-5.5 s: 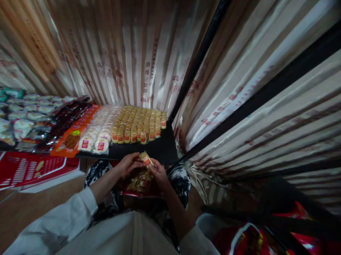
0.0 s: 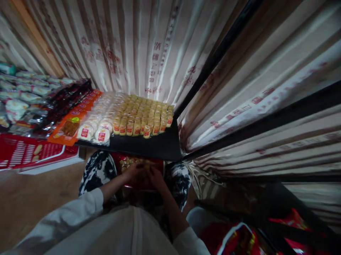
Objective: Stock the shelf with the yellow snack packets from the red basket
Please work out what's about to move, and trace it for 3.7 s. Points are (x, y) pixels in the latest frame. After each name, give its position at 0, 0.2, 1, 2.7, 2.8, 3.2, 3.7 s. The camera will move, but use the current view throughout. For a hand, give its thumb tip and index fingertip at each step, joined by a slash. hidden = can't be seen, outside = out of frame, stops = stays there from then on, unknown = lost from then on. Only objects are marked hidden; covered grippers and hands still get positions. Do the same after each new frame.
yellow snack packet: (146, 166) (146, 164) (150, 160) (176, 125) (174, 124) (171, 124) (170, 124)
left hand: (146, 169)/(146, 167) (146, 167)/(146, 165) (143, 156)/(148, 153) (173, 138)/(174, 131) (172, 137)/(174, 130) (170, 138)/(170, 131) (168, 139)/(169, 133)
right hand: (148, 171)/(146, 168) (149, 169)/(147, 162) (157, 163)/(154, 159) unknown

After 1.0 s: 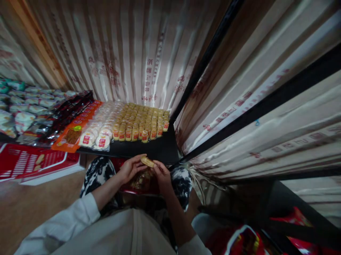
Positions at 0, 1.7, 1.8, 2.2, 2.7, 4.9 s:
yellow snack packet: (148, 162) (171, 129) (170, 128) (167, 129) stops
left hand: (141, 159)/(146, 156) (169, 141)/(170, 135) (169, 140)/(170, 133) (166, 141)/(167, 135) (165, 142)/(166, 137) unknown

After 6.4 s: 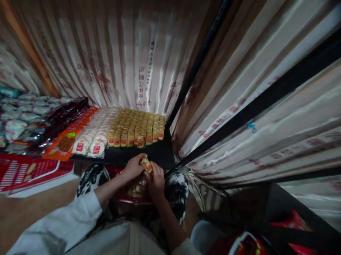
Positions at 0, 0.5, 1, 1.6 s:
yellow snack packet: (147, 165) (162, 149) (163, 137) (163, 135)
left hand: (144, 164)/(147, 157) (159, 152)/(159, 144) (159, 147)/(160, 141) (159, 146)/(160, 140)
right hand: (148, 171)/(150, 162) (160, 155)/(164, 149) (162, 141)/(165, 136) (162, 139)/(164, 136)

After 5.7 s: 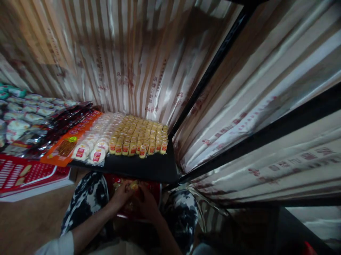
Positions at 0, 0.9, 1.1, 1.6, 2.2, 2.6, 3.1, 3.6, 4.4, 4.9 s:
yellow snack packet: (133, 186) (158, 150) (160, 153) (159, 150) stops
left hand: (136, 190)/(134, 186) (155, 152)/(157, 144) (157, 154)/(158, 146) (155, 158)/(158, 151) (155, 160)/(160, 153) (155, 161)/(160, 152) (156, 160)/(160, 153) (155, 157)/(159, 151) (165, 136)/(165, 137) (166, 135)/(166, 137)
right hand: (135, 196)/(135, 186) (158, 155)/(159, 148) (160, 156)/(161, 151) (158, 154)/(160, 149) (160, 154)/(161, 150) (164, 154)/(165, 147) (163, 153)/(164, 147) stops

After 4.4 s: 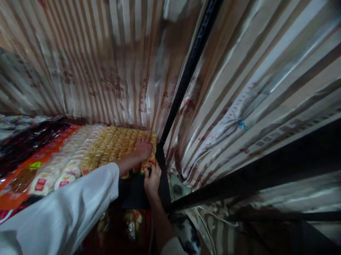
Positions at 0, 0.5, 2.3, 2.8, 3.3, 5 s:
right hand: (148, 169)/(148, 163) (148, 169)/(148, 162) (147, 168)/(155, 157) stops

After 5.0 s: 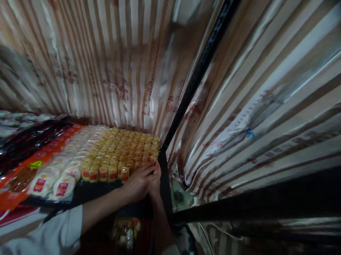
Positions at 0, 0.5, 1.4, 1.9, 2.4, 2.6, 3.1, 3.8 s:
yellow snack packet: hidden hidden hidden hidden hidden (101, 230) (105, 230) (131, 206)
left hand: (152, 182)/(159, 178) (101, 244)/(114, 239) unknown

